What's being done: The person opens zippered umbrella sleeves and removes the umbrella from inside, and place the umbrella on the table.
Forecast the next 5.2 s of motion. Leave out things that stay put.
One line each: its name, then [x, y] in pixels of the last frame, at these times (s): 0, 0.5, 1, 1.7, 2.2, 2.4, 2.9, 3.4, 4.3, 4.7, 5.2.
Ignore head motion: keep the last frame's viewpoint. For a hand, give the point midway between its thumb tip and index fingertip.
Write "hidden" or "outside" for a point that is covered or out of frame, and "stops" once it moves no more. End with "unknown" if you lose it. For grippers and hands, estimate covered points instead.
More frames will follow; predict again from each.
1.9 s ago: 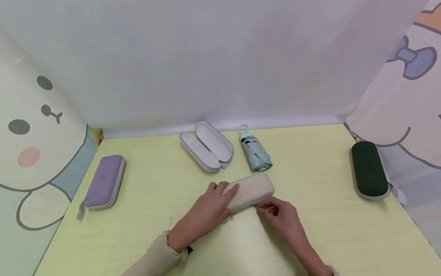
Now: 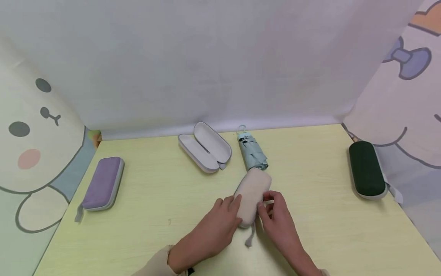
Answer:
beige zippered umbrella case: [251, 196] [253, 198] [256, 199] [265, 197] [266, 197] [266, 197] [265, 199] [264, 200] [260, 201] stops
beige folded umbrella: hidden hidden [244, 192] [257, 202] [257, 203] [256, 203] [254, 204] [244, 200] [176, 172] [170, 168] [171, 168]
left hand: [241, 212] [240, 235] [237, 216] [260, 206] [264, 212] [264, 213] [263, 217] [251, 211] [181, 179] [174, 174] [173, 171]
right hand: [263, 202] [261, 200] [265, 196] [279, 190] [279, 190] [279, 190] [277, 191] [276, 192] stops

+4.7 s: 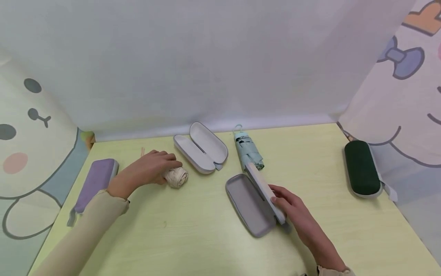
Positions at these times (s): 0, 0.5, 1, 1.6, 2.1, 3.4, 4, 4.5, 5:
beige zippered umbrella case: [256, 201] [256, 201] [259, 200] [269, 181] [281, 156] [284, 149] [288, 150] stops
purple zippered umbrella case: [96, 185] [96, 185] [96, 185] [99, 185] [100, 187] [124, 186] [169, 184] [196, 194] [216, 204]
left hand: [169, 176] [169, 173] [138, 162] [102, 174] [103, 176] [131, 177] [176, 184] [200, 195] [221, 205]
right hand: [271, 193] [270, 193] [275, 191] [289, 174] [302, 154] [306, 148] [312, 145] [313, 145] [280, 159]

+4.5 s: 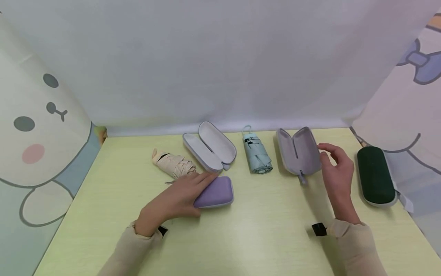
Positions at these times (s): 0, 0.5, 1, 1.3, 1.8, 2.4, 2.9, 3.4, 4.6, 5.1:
purple zippered umbrella case: [204, 193] [223, 204] stops
left hand: [207, 194] [228, 205] [231, 206] [216, 198] [210, 194] [202, 192] stops
right hand: [325, 148] [289, 162] [255, 190] [251, 196] [244, 201] [244, 201] [243, 202] [238, 210] stops

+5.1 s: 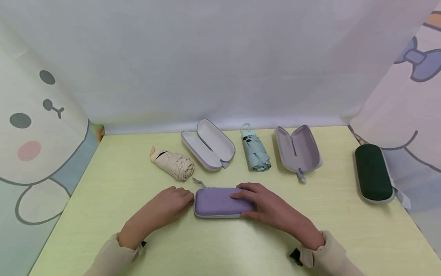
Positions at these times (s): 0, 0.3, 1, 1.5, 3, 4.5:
purple zippered umbrella case: [225, 202] [224, 202] [225, 202] [225, 202] [226, 202] [234, 204]
left hand: [189, 206] [188, 212] [189, 222] [193, 226] [216, 228] [220, 201]

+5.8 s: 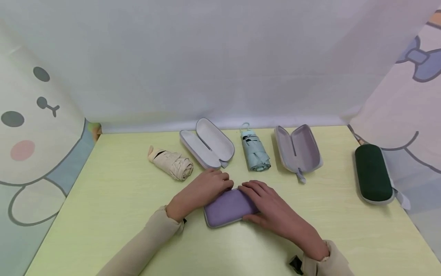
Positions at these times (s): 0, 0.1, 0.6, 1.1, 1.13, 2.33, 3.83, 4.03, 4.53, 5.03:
purple zippered umbrella case: [233, 206] [233, 206] [234, 204] [236, 203] [236, 203] [238, 200] stops
left hand: [228, 191] [228, 190] [222, 190] [211, 191] [210, 191] [205, 195] [204, 211] [204, 213] [209, 218] [213, 215]

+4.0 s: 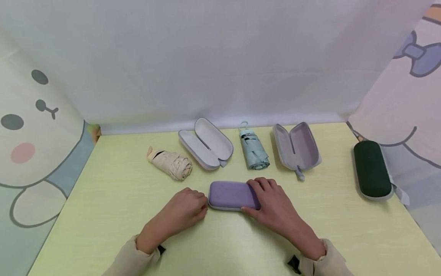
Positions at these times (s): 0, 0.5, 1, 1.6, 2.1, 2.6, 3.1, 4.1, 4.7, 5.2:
left hand: [203, 212] [208, 217] [213, 214] [214, 196] [220, 186] [223, 189] [226, 200] [227, 203] [228, 184] [221, 169]
right hand: [245, 199] [246, 199] [246, 200] [246, 196] [246, 195] [246, 194] [246, 194] [252, 195] [250, 193] [238, 193]

